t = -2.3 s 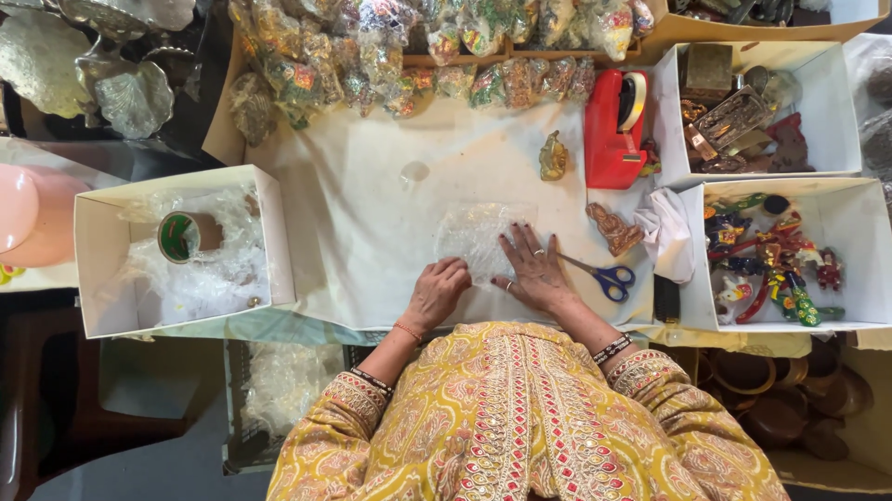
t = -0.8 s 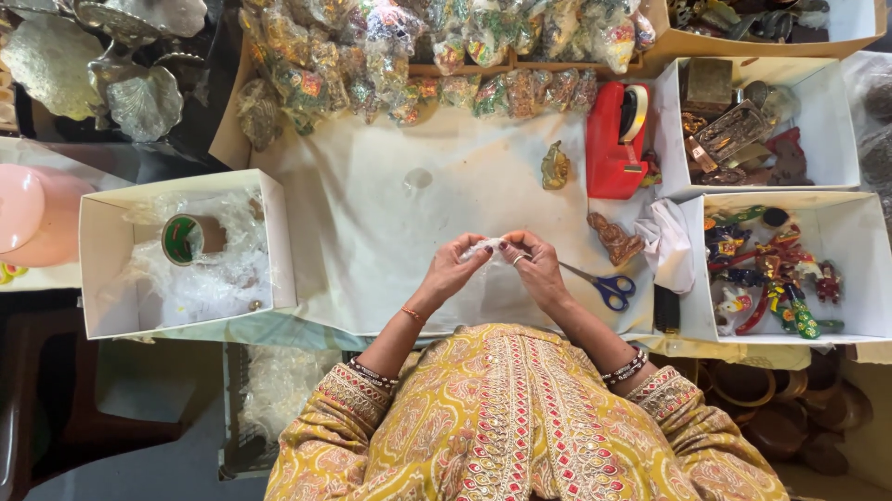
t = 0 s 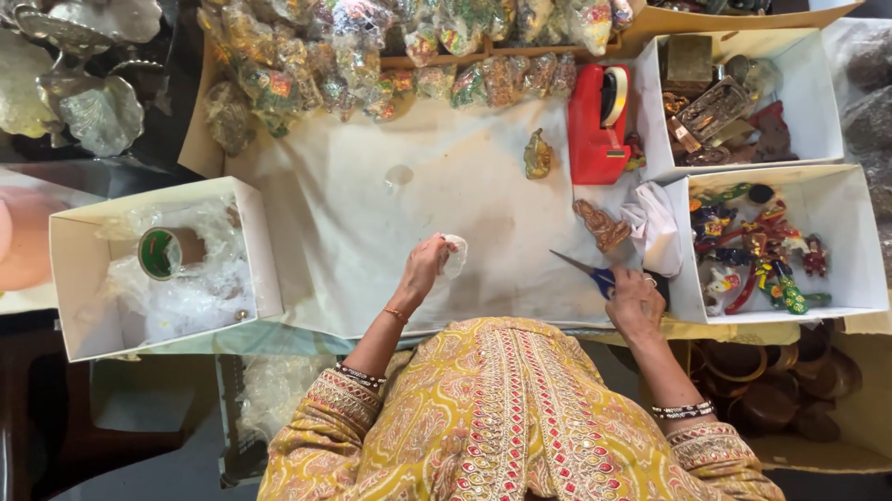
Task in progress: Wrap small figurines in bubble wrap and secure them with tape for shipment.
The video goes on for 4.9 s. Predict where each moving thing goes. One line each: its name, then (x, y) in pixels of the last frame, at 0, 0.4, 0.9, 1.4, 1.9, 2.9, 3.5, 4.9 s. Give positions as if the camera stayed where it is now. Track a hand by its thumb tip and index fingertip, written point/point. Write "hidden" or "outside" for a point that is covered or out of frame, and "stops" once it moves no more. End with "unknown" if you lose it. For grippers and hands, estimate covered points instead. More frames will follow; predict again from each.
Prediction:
clear bubble wrap sheet: (452, 256) (446, 255) (449, 257) (452, 257) (415, 251) (497, 252) (502, 271) (499, 272)
blue-handled scissors: (595, 274) (552, 277) (491, 280) (482, 275) (526, 260) (545, 273) stops
left hand: (440, 240)/(451, 253) (443, 241)/(447, 252) (444, 248)/(454, 254) (451, 253)/(461, 261) (411, 242)/(419, 245) (484, 234)/(491, 236) (459, 207)/(466, 202) (422, 163)/(397, 139)
right hand: (612, 291)/(614, 270) (564, 299)/(559, 281) (507, 301)/(492, 282) (501, 292)/(485, 274) (544, 279)/(545, 251) (498, 263)/(493, 250) (522, 269)/(517, 265) (523, 263)/(519, 263)

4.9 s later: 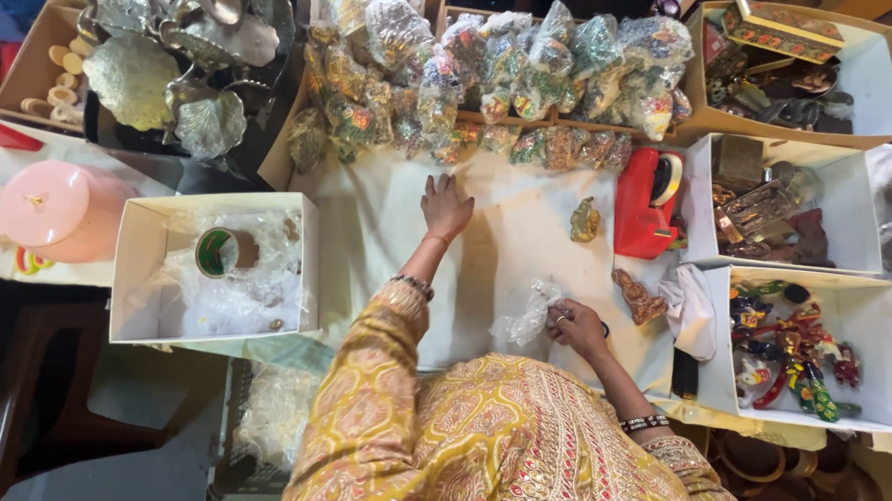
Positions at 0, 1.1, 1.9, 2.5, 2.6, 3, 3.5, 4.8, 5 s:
clear bubble wrap sheet: (527, 317) (506, 297) (492, 285) (487, 275) (489, 276) (486, 278) (489, 264) (480, 265) (476, 262)
left hand: (471, 201)/(451, 177) (463, 269)/(457, 250) (462, 251)/(465, 259) (488, 299)/(486, 263) (485, 299)/(481, 260) (465, 284)/(448, 246) (475, 270)/(460, 259) (469, 308)/(475, 277) (464, 300)/(466, 271)
right hand: (552, 312)/(548, 312) (528, 297)/(524, 292) (538, 272)/(534, 278) (500, 290)/(494, 265) (500, 301)/(496, 271) (501, 310)/(501, 276) stops

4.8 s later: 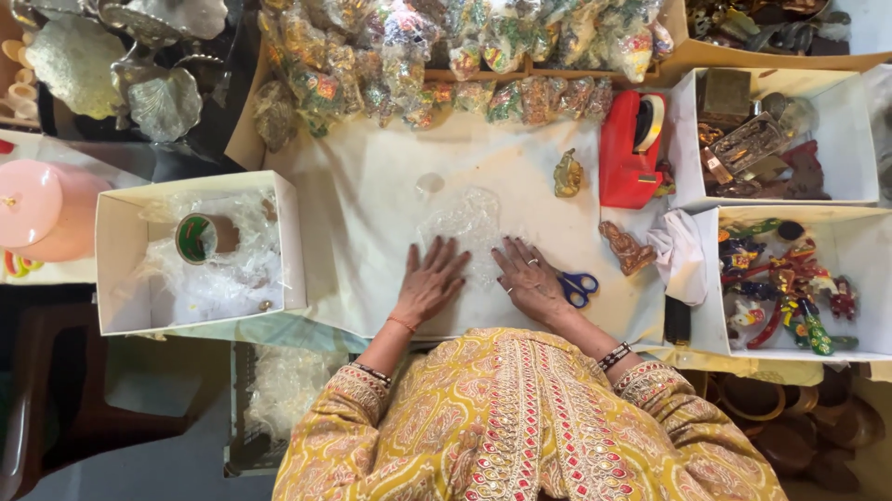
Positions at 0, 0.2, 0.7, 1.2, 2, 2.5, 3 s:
small white painted figurine: (746, 315) (746, 315) (746, 315) (741, 312) (735, 308) (633, 234) (474, 245)
left hand: (463, 282)/(466, 249) (457, 274)/(457, 244) (470, 274)/(471, 241) (466, 274)/(467, 241) (469, 279)/(463, 245) (472, 286)/(466, 262) (472, 295)/(466, 271)
right hand: (501, 280)/(495, 250) (500, 281)/(494, 251) (516, 270)/(517, 248) (744, 280)/(743, 278) (726, 313)/(757, 300) (628, 243)/(648, 221) (475, 245)/(479, 238)

